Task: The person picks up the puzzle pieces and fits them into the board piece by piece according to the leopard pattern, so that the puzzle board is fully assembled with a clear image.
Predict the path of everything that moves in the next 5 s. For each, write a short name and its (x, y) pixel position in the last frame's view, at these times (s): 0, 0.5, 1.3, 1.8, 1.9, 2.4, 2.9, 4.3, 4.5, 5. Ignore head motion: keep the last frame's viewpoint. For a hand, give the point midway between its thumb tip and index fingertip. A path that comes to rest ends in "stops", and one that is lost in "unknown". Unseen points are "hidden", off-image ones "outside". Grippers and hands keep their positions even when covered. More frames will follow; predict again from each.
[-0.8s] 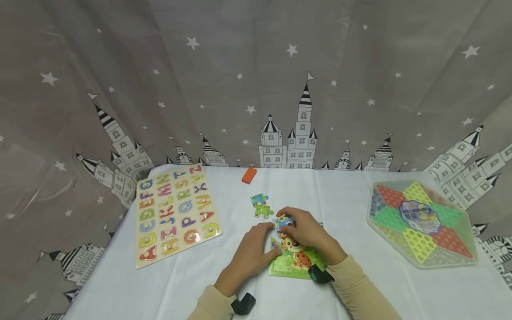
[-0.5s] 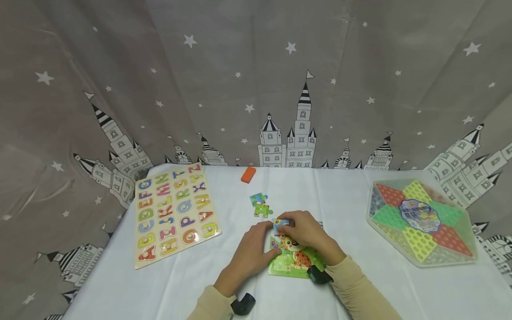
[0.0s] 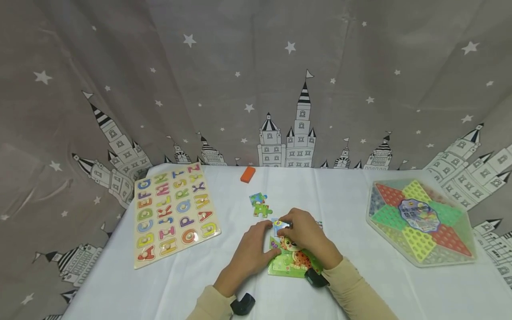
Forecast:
blue and green puzzle piece: (258, 198) (258, 198) (258, 198) (313, 219) (315, 225) (314, 228) (314, 230) hidden hidden hidden
green puzzle piece: (262, 210) (262, 210) (262, 210) (262, 210) (262, 210) (262, 210) (262, 210) (260, 214) (260, 214) (282, 217)
left hand: (267, 235) (268, 238) (272, 243) (273, 243) (273, 243) (272, 242) (272, 243) (271, 255) stops
right hand: (268, 226) (269, 217) (250, 197) (302, 213) (305, 219) (303, 225) (305, 228) (257, 210) (253, 216) (272, 217)

